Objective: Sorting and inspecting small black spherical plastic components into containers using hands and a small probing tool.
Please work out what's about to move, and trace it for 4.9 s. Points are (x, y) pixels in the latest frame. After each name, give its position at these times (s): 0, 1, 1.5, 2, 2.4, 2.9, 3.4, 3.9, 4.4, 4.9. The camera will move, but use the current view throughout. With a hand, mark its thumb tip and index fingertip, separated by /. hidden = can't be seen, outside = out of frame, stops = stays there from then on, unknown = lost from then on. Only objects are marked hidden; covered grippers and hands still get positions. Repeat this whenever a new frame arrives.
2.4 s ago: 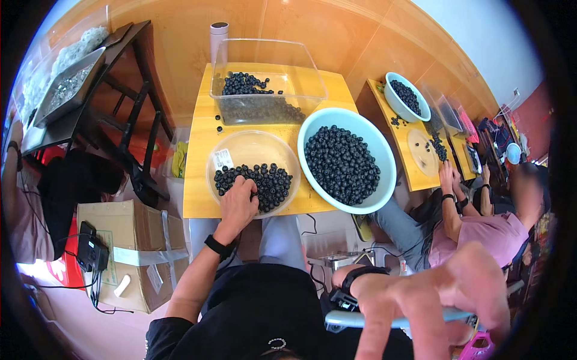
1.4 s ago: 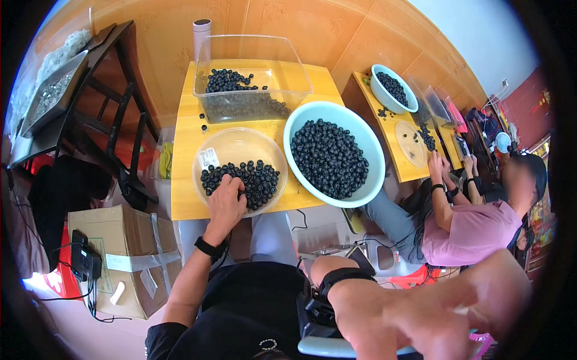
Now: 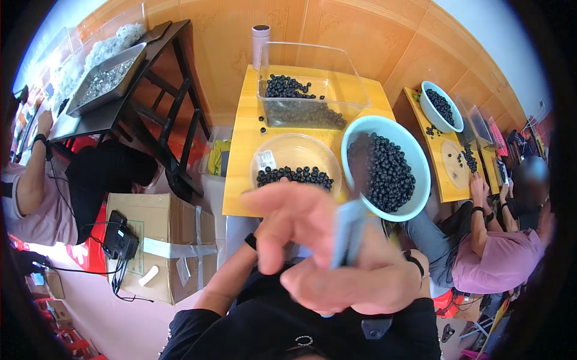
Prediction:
small knife with light blue handle: (352, 220) (130, 338) (321, 250) (310, 256) (343, 244) (341, 204) (343, 202) (328, 210) (344, 197) (339, 215)
black plastic bead: hidden hidden hidden (294, 192) (311, 197) (320, 198) (319, 197) (316, 199) (314, 213) (323, 215)
left hand: (300, 198)/(297, 192) (297, 197)/(298, 190) (295, 196)/(292, 189) (288, 189)/(293, 186) (302, 195)/(311, 188) (311, 197)/(319, 189) (310, 196)/(317, 188) (309, 198)/(314, 192) (306, 208)/(310, 203) (316, 213)/(317, 208)
right hand: (295, 292)/(254, 198) outside/(124, 258) (320, 255)/(311, 245) (308, 261)/(300, 249) (336, 246)/(336, 232) (348, 214)/(347, 197) (342, 210)/(345, 194) (329, 218)/(330, 202) (346, 201)/(345, 191) (323, 223)/(326, 210)

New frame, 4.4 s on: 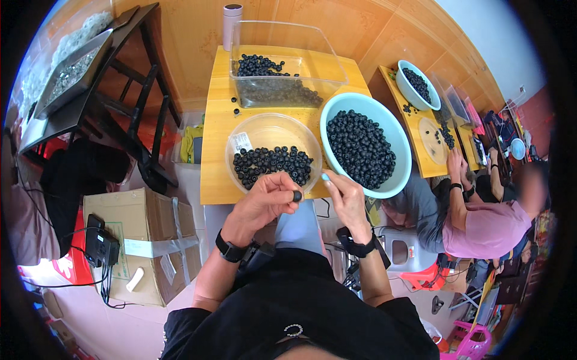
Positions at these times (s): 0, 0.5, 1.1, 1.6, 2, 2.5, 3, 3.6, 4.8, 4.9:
small knife with light blue handle: (325, 177) (323, 197) (335, 188) (364, 173) (361, 177) (321, 191) (311, 195) (325, 182) (380, 158) (380, 159)
black plastic bead: (297, 196) (306, 198) (322, 193) hidden hidden hidden hidden hidden hidden hidden
left hand: (288, 192)/(292, 187) (299, 196)/(299, 190) (299, 198)/(298, 194) (301, 177)/(296, 170) (297, 177)/(299, 169) (293, 184)/(298, 173) (292, 186)/(295, 178) (287, 190)/(290, 184) (278, 177)/(277, 174) (278, 178)/(277, 175)
right hand: (327, 181)/(326, 171) (306, 206)/(308, 193) (323, 199)/(324, 192) (353, 174)/(357, 163) (353, 178)/(356, 170) (319, 195)/(318, 185) (311, 201)/(311, 189) (326, 186)/(325, 180) (363, 160)/(369, 147) (364, 161)/(370, 147)

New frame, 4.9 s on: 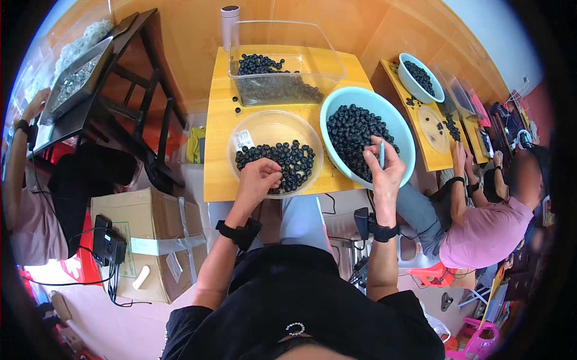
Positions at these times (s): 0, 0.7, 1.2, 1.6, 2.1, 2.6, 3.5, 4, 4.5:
small knife with light blue handle: (381, 151) (355, 177) (344, 181) (337, 183) (321, 182) (310, 183) (324, 171) (312, 186) (333, 180)
black plastic bead: hidden hidden (272, 158) (269, 158) (290, 168) (294, 172) (291, 183) (297, 190) (318, 183)
left hand: (280, 174)/(279, 171) (290, 174)/(289, 165) (268, 159)/(273, 152) (263, 159)/(271, 149) (285, 169)/(291, 157) (288, 174)/(293, 164) (284, 180)/(284, 176) (293, 191)/(289, 185) (283, 185)/(284, 179)
right hand: (364, 154)/(370, 140) (346, 181)/(347, 173) (336, 185)/(338, 178) (329, 188)/(331, 182) (318, 187)/(319, 175) (307, 190)/(309, 177) (321, 177)/(322, 171) (299, 196)/(299, 185) (321, 188)/(322, 179)

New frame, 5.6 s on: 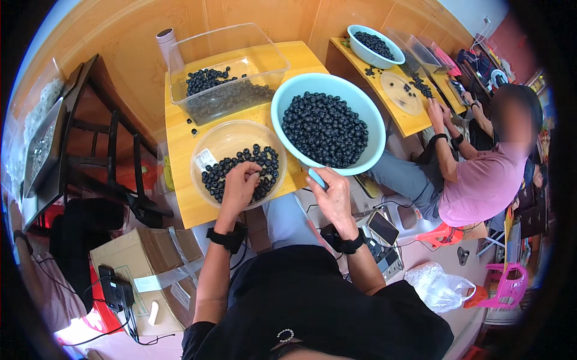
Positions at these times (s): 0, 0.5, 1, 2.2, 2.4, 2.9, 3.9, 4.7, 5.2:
small knife with light blue handle: (314, 175) (286, 183) (270, 193) (283, 185) (271, 190) (306, 171) (334, 160) (276, 189) (276, 189)
black plastic bead: hidden (255, 183) (257, 188) (254, 193) (257, 199) (292, 177) hidden hidden hidden
left hand: (257, 178)/(258, 171) (247, 184)/(251, 175) (249, 189)/(251, 180) (247, 195)/(246, 189) (254, 202)/(252, 195) (259, 190)/(258, 184) (274, 177)/(275, 170) (258, 186)/(259, 177) (254, 188)/(257, 179)
right hand: (310, 179)/(310, 172) (285, 189)/(284, 182) (270, 199)/(269, 189) (276, 192)/(276, 179) (259, 206)/(259, 194) (292, 182)/(293, 173) (328, 163)/(330, 156) (275, 195)/(274, 186) (274, 195)/(273, 186)

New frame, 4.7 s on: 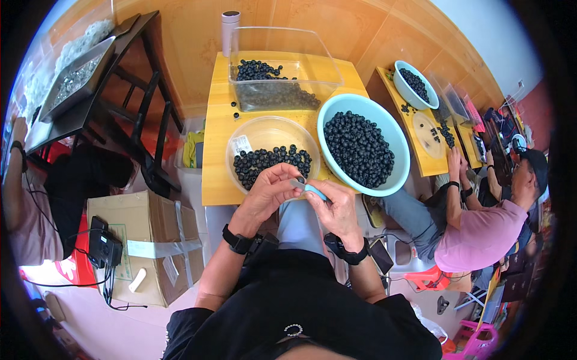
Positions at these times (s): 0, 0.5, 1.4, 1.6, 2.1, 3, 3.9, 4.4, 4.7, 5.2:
small knife with light blue handle: (310, 189) (310, 189) (312, 184) (308, 182) (343, 177) (361, 180) (322, 189) (307, 192) (307, 190) (321, 176)
black plastic bead: (299, 180) (297, 180) (296, 187) (307, 184) (330, 177) hidden hidden hidden hidden hidden
left hand: (293, 182)/(296, 174) (290, 183)/(294, 175) (290, 186)/(288, 178) (287, 194)/(283, 184) (288, 182)/(287, 178) (289, 192)/(289, 187) (287, 177)/(293, 172) (287, 181)/(291, 174) (286, 180)/(291, 175) (283, 186)/(287, 182)
right hand: (308, 194)/(308, 186) (308, 193)/(308, 185) (297, 195)/(300, 181) (292, 193)/(292, 188) (330, 184)/(332, 174) (354, 181)/(357, 174) (318, 193)/(320, 184) (304, 199)/(306, 186) (305, 198)/(307, 186) (318, 181)/(319, 174)

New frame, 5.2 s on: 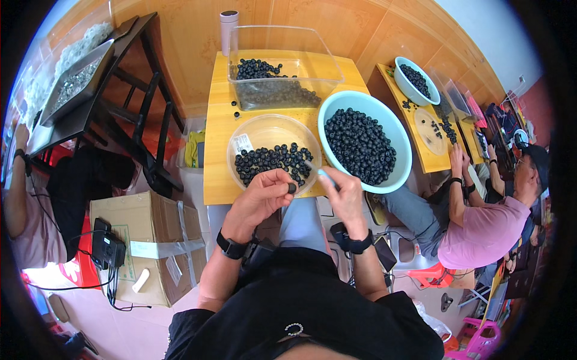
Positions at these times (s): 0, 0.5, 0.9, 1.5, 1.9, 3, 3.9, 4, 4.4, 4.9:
small knife with light blue handle: (322, 174) (313, 187) (310, 192) (381, 167) (368, 169) (371, 170) (354, 176) (335, 177) (315, 186) (315, 185)
black plastic bead: hidden hidden hidden hidden hidden hidden (287, 169) (297, 172) (304, 176) (302, 177)
left hand: (283, 184)/(287, 180) (292, 186)/(293, 178) (293, 198)/(294, 187) (269, 178)/(270, 179) (263, 179)/(265, 176) (256, 172)/(258, 159) (282, 169)/(286, 161) (290, 173)/(295, 164) (296, 176)/(301, 169) (294, 177)/(297, 171)
right hand: (319, 179)/(320, 172) (302, 194)/(306, 179) (297, 202)/(298, 197) (371, 173)/(378, 168) (364, 173)/(368, 168) (369, 172)/(372, 172) (351, 179)/(349, 171) (335, 183)/(331, 174) (314, 192)/(314, 178) (315, 191)/(315, 178)

